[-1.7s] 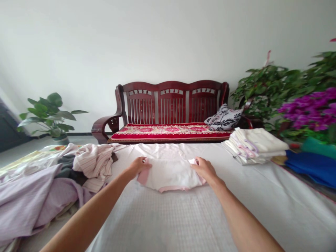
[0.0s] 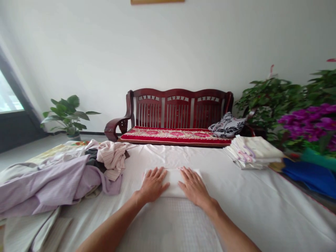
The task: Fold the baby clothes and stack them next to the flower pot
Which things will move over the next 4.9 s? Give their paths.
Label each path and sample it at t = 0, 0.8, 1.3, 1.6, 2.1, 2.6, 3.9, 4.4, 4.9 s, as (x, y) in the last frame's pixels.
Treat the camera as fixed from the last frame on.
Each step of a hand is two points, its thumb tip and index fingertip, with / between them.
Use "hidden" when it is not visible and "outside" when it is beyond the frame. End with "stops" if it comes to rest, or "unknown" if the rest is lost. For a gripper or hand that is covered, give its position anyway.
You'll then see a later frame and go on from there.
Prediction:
white baby top with pink trim: (173, 183) (166, 182) (169, 182) (168, 179) (183, 177) (184, 177) (190, 176) (190, 181) (190, 181)
left hand: (169, 183)/(168, 172) (146, 180)/(144, 177) (151, 173)/(147, 170) (158, 168)/(153, 160) (179, 168)/(172, 158) (185, 172)/(178, 161) (194, 186)/(193, 175) (189, 184)/(186, 170) (191, 178)/(187, 174)
right hand: (179, 182)/(180, 170) (184, 182)/(183, 171) (170, 185)/(171, 173) (170, 186)/(169, 174) (173, 187)/(169, 179) (192, 167)/(182, 168) (197, 173)/(194, 163) (195, 179)/(193, 170) (197, 178)/(201, 165)

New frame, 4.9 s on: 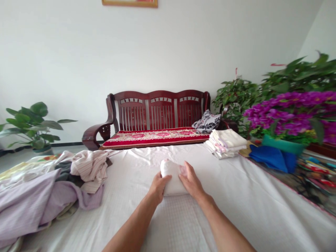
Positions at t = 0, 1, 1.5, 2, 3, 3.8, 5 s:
white baby top with pink trim: (174, 178) (177, 180) (180, 168) (200, 156) (227, 133) (226, 133) (224, 133)
left hand: (173, 175)/(171, 172) (171, 168)/(175, 165) (166, 164)/(180, 158) (159, 165)/(165, 164) (171, 173)/(174, 173) (172, 174)/(175, 174) (172, 175)/(176, 176)
right hand: (181, 174)/(184, 161) (184, 167)/(184, 160) (175, 171)/(174, 160) (204, 153)/(208, 148) (233, 139)/(221, 131) (233, 141)/(221, 133) (232, 143)/(223, 135)

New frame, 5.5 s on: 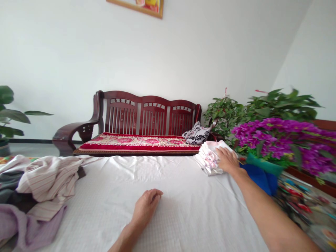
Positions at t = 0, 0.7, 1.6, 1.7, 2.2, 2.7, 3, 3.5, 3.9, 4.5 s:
left hand: (158, 195)/(162, 196) (158, 196)/(162, 195) (151, 193)/(155, 192) (148, 193)/(152, 192) (142, 195)/(145, 193) (133, 194)/(135, 192) (119, 194)/(122, 191) (96, 197)/(100, 194) (97, 197)/(100, 194) (99, 195)/(103, 194)
right hand: (220, 160)/(216, 149) (221, 169)/(215, 159) (174, 195)/(170, 186) (174, 195)/(170, 186) (175, 195)/(170, 187) (175, 195)/(171, 187) (176, 194)/(171, 187) (176, 195)/(171, 188) (175, 196)/(170, 189) (210, 176)/(212, 165)

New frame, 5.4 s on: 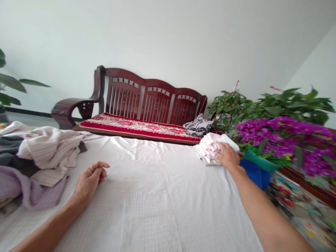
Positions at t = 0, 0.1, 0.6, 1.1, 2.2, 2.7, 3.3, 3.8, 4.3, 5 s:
pink striped baby pants: (50, 150) (50, 150) (50, 150) (50, 150) (50, 150) (50, 150) (50, 150) (50, 150) (45, 144) (129, 176)
left hand: (105, 167)/(108, 167) (106, 167)/(108, 167) (106, 167)/(108, 167) (105, 167)/(108, 167) (105, 167)/(109, 167) (104, 168)/(109, 166) (105, 176)/(113, 170) (57, 163)/(67, 149) (55, 150)/(58, 145) (119, 179)/(123, 170)
right hand: (219, 152)/(217, 143) (220, 150)/(218, 144) (216, 153)/(217, 142) (213, 154)/(216, 141) (213, 157)/(213, 143) (216, 153)/(218, 144) (168, 176)/(168, 171) (168, 178)/(167, 173) (169, 176)/(168, 172) (169, 174)/(167, 171)

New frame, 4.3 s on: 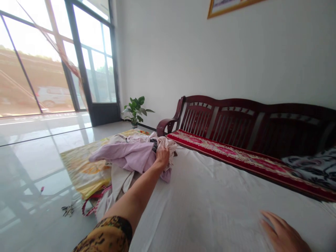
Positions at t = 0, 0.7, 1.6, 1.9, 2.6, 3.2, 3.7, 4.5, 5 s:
pink striped baby pants: (165, 146) (214, 191) (211, 189) (211, 189) (212, 190) (221, 188) (223, 196) (252, 220) (256, 221)
left hand: (169, 151)/(169, 148) (205, 188)/(207, 182) (198, 187)/(202, 183) (199, 187)/(202, 186) (199, 185)/(201, 182) (204, 182)/(204, 185) (209, 193)/(211, 190) (188, 175)/(183, 165) (188, 172)/(188, 174)
right hand: (263, 222)/(260, 216) (265, 218)/(259, 213) (265, 217)/(260, 212) (266, 218)/(259, 211) (246, 196)/(237, 195) (280, 205)/(274, 191) (288, 213)/(283, 206) outside outside

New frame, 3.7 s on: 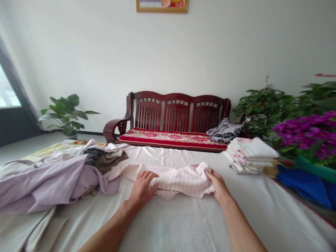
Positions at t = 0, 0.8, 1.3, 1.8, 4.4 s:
pink striped baby pants: (168, 179) (187, 187) (188, 187) (196, 192) (197, 193)
left hand: (157, 182)/(158, 178) (139, 174)/(133, 165) (134, 172)/(135, 174) (135, 177)/(134, 177) (135, 158)/(134, 161)
right hand: (204, 170)/(203, 166) (230, 172)/(225, 174) (232, 170)/(227, 170) unknown

